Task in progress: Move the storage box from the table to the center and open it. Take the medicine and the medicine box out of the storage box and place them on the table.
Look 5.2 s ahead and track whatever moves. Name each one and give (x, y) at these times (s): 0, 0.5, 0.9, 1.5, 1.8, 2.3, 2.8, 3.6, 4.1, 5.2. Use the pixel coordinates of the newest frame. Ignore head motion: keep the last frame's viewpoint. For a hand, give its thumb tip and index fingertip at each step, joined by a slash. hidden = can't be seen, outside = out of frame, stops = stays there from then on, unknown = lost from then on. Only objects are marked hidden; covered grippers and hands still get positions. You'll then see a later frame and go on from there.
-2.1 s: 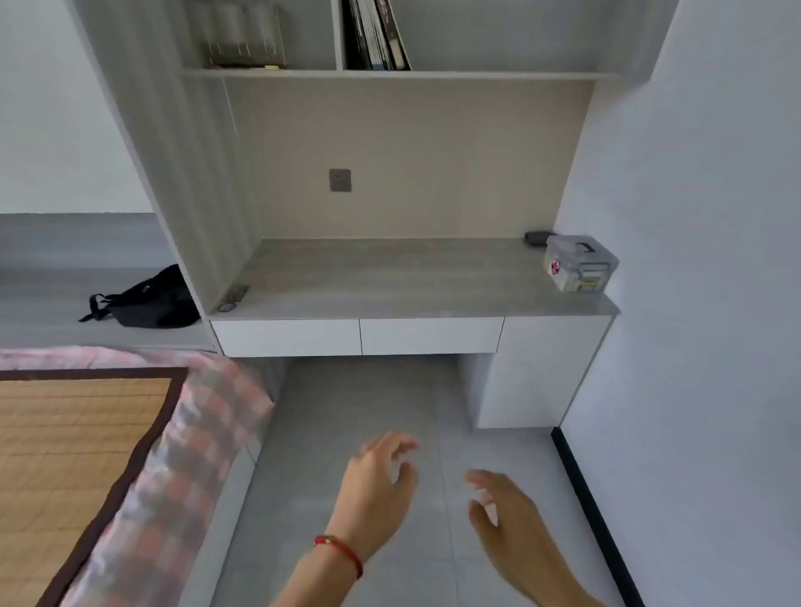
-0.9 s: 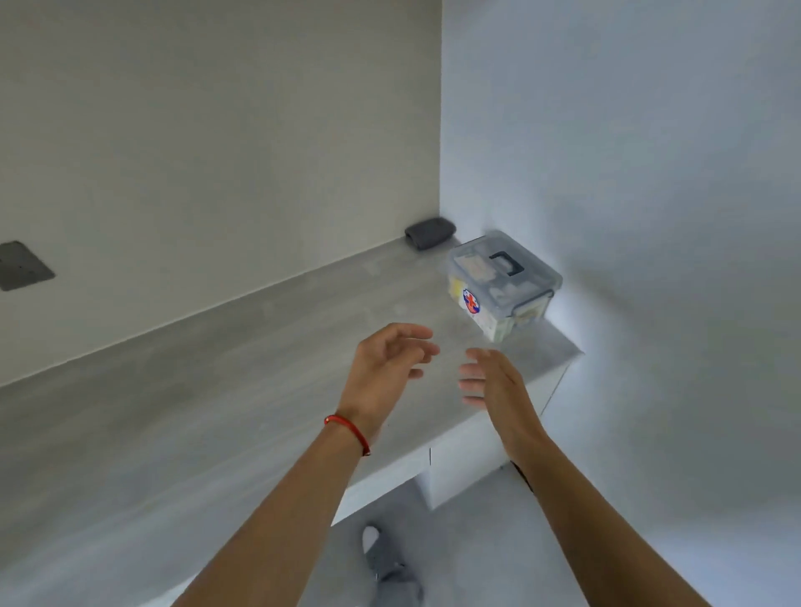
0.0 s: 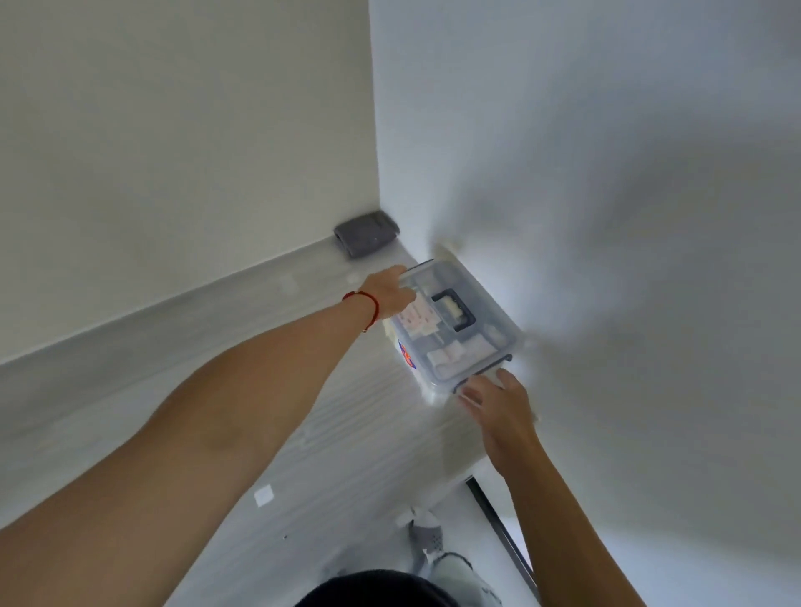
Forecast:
clear plastic storage box: (448, 335) (355, 372) (281, 418) (275, 422) stops
clear lid with dark handle: (453, 319) (353, 357) (273, 410) (271, 411) (271, 411) (271, 411) (259, 416) (214, 307) (215, 342) (215, 342)
gray compartment tray with bandages: (451, 325) (352, 363) (271, 418) stops
left hand: (410, 292)/(402, 271) (277, 360)/(285, 381) (180, 449)/(192, 474) (170, 438)/(187, 457) (168, 437)/(183, 462) (166, 461)/(183, 474) (187, 441)/(200, 459) (103, 315)/(175, 334) (139, 353)/(187, 357) (200, 461)/(187, 431)
right hand: (467, 390)/(480, 374) (418, 354)/(411, 350) (334, 354)/(336, 356) (352, 372)/(355, 367) (380, 376)/(376, 370) (268, 406)/(262, 366) (313, 389)/(328, 376) (289, 279)/(286, 285) (312, 303)/(308, 306) (288, 411)/(276, 373)

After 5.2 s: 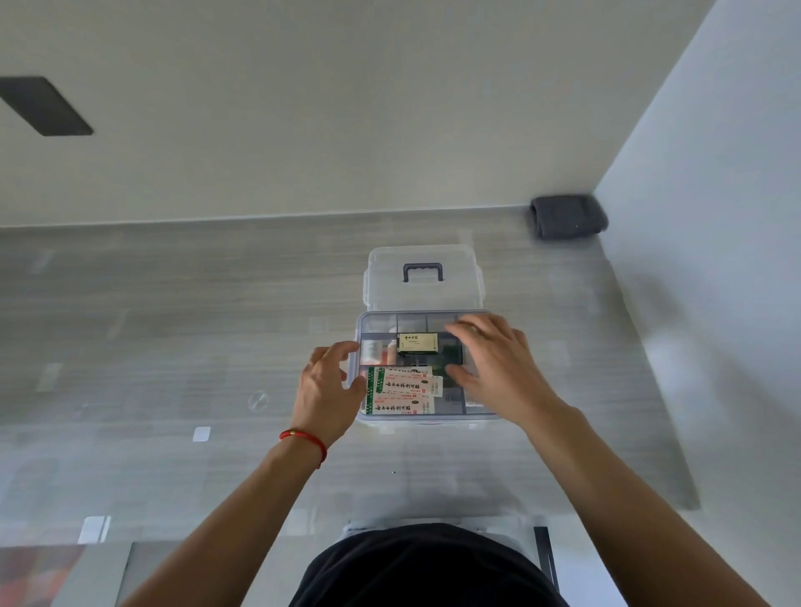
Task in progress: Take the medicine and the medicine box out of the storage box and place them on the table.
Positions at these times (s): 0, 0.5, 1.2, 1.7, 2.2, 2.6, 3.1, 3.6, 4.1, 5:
gray compartment tray with bandages: (428, 364) (432, 362) (422, 285) (427, 256) (428, 272) stops
green and white medicine box: hidden hidden (453, 359) (453, 359) (453, 359) (453, 359) (440, 356) (481, 328) (526, 383) (546, 413)
left hand: (361, 376)/(357, 345) (363, 370)/(353, 336) (357, 290)/(369, 290) (375, 256)/(382, 261) (382, 258)/(386, 274) (366, 285)/(355, 274) (356, 355)/(354, 362) (353, 358)/(349, 363) (356, 357)/(351, 355) (389, 388)/(398, 361)
right hand: (449, 370)/(448, 329) (446, 367)/(438, 329) (501, 275)/(505, 261) (485, 271)/(469, 263) (483, 291)/(475, 282) (505, 292)/(498, 272) (455, 380)/(437, 332) (476, 357)/(498, 305) (500, 385)/(546, 383) (435, 356)/(450, 342)

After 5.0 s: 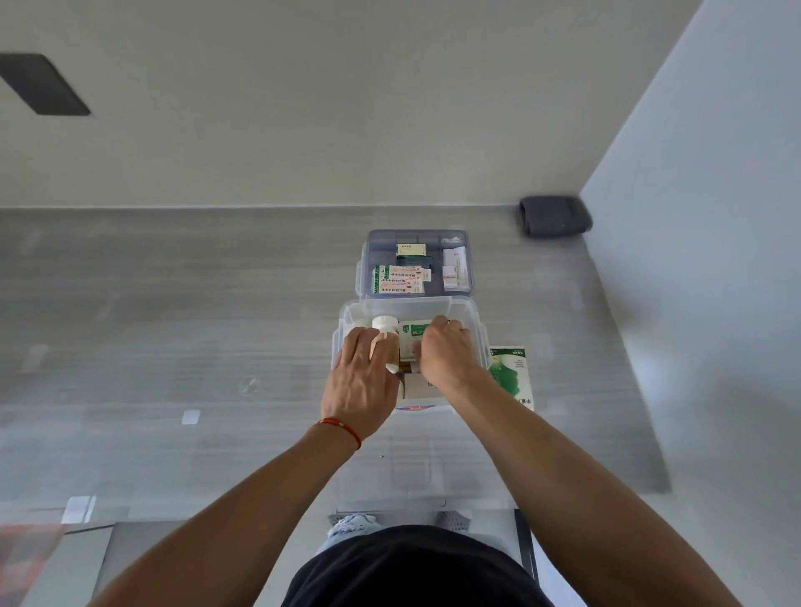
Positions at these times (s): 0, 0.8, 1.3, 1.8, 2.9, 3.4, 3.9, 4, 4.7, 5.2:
bunch of white and green sachets: (418, 338) (422, 328) (554, 348) (515, 363) (527, 366) stops
brown-label bottle with white cap: (386, 338) (386, 338) (386, 338) (386, 338) (434, 339) (577, 372) (568, 403) stops
left hand: (380, 371)/(389, 346) (386, 371)/(383, 343) (386, 371)/(387, 345) (386, 370)/(387, 344) (441, 350)/(420, 320) (400, 375)/(410, 359) (370, 383)/(389, 369) (362, 384)/(384, 368) (339, 393)/(362, 375) (368, 393)/(371, 361)
right hand: (425, 344)/(440, 331) (425, 336)/(441, 315) (549, 355)/(554, 342) (515, 375)/(529, 362) (463, 345)/(476, 318) (553, 375)/(580, 356) (550, 409)/(576, 391) (547, 408)/(580, 385) (371, 391)/(382, 372) (390, 351)/(392, 340)

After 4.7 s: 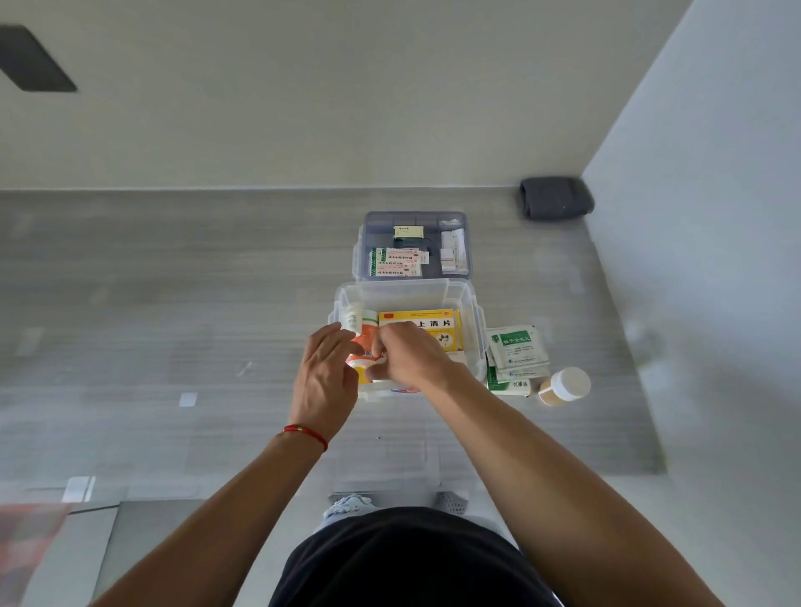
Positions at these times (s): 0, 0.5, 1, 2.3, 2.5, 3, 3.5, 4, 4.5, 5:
small white pill bottle: (386, 367) (384, 364) (374, 362) (520, 413) stops
white floral-print medicine box: (429, 367) (429, 367) (429, 367) (429, 367) (429, 367) (433, 365) (427, 367) (410, 352) (502, 357) (465, 444)
left hand: (335, 375)/(357, 357) (364, 375)/(366, 343) (356, 371)/(365, 353) (405, 377)/(408, 363) (406, 365)/(413, 352) (428, 376)/(428, 357) (410, 377)/(416, 357) (398, 348)/(402, 331) (476, 354)/(479, 330) (444, 441)/(443, 421)
right hand: (367, 373)/(378, 354) (386, 333)/(387, 322) (375, 370)/(394, 354) (519, 426)/(530, 394) (519, 405)/(525, 378) (481, 363)/(476, 348) (481, 372)/(476, 355) (484, 350)/(476, 328) (532, 362)/(538, 327) (565, 405)/(555, 393)

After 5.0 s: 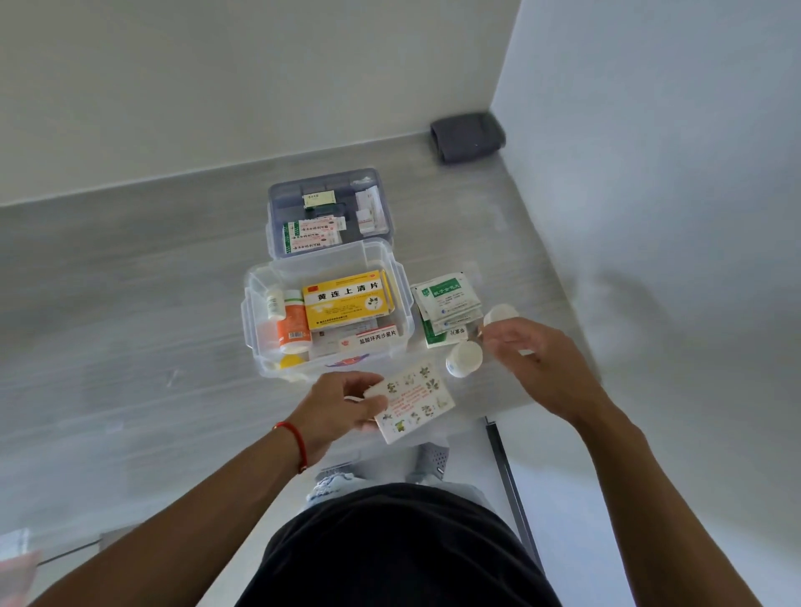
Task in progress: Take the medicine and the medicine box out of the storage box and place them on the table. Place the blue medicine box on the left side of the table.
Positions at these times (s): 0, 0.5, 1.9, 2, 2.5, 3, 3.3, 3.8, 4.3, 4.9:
white floral-print medicine box: (411, 400) (409, 382) stops
yellow medicine box: (348, 299) (348, 299) (326, 290) (328, 286) (403, 232) (509, 260) (501, 278) (495, 273) stops
blue and green medicine box: hidden hidden (359, 304) (359, 304) (359, 304) (359, 304) (359, 304) (363, 298) (366, 304) (306, 298)
left hand: (384, 404)/(384, 384) (378, 385)/(364, 377) (296, 309)/(290, 299) (298, 289)/(305, 298) (355, 239)/(357, 218) (384, 273)/(382, 253) (327, 301)/(335, 290) (345, 316)/(350, 287) (351, 329)/(346, 300) (295, 331)/(278, 274)
right hand: (492, 342)/(481, 333) (468, 327)/(457, 324) (362, 292)/(354, 289) (358, 297)/(349, 281) (435, 223)/(445, 196) (532, 267)/(549, 254) (522, 288)/(530, 284) (495, 266)/(490, 240) (461, 293)/(454, 267) (337, 282)/(328, 253)

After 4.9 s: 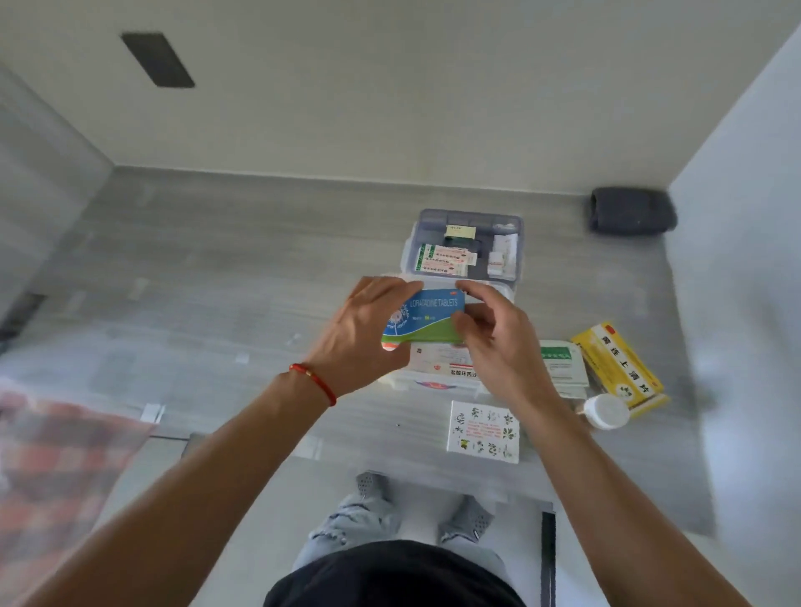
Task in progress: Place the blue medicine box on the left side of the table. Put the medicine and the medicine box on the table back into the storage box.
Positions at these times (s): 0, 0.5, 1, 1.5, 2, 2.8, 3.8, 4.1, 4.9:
blue and green medicine box: (424, 315) (268, 329) (76, 351) (3, 337) outside outside hidden hidden hidden
left hand: (406, 340)/(411, 288) (212, 352)/(214, 330) (39, 369)/(52, 346) outside (0, 344)/(16, 343) (80, 326)/(110, 307) (478, 370)/(502, 361) (512, 346)/(532, 332) (506, 339)/(522, 325)
right hand: (458, 313)/(459, 284) (296, 324)/(303, 307) (112, 354)/(100, 338) (52, 342)/(49, 342) (44, 347)/(42, 353) (121, 336)/(124, 320) (548, 429)/(540, 419) (630, 394)/(628, 378) (608, 389)/(643, 355)

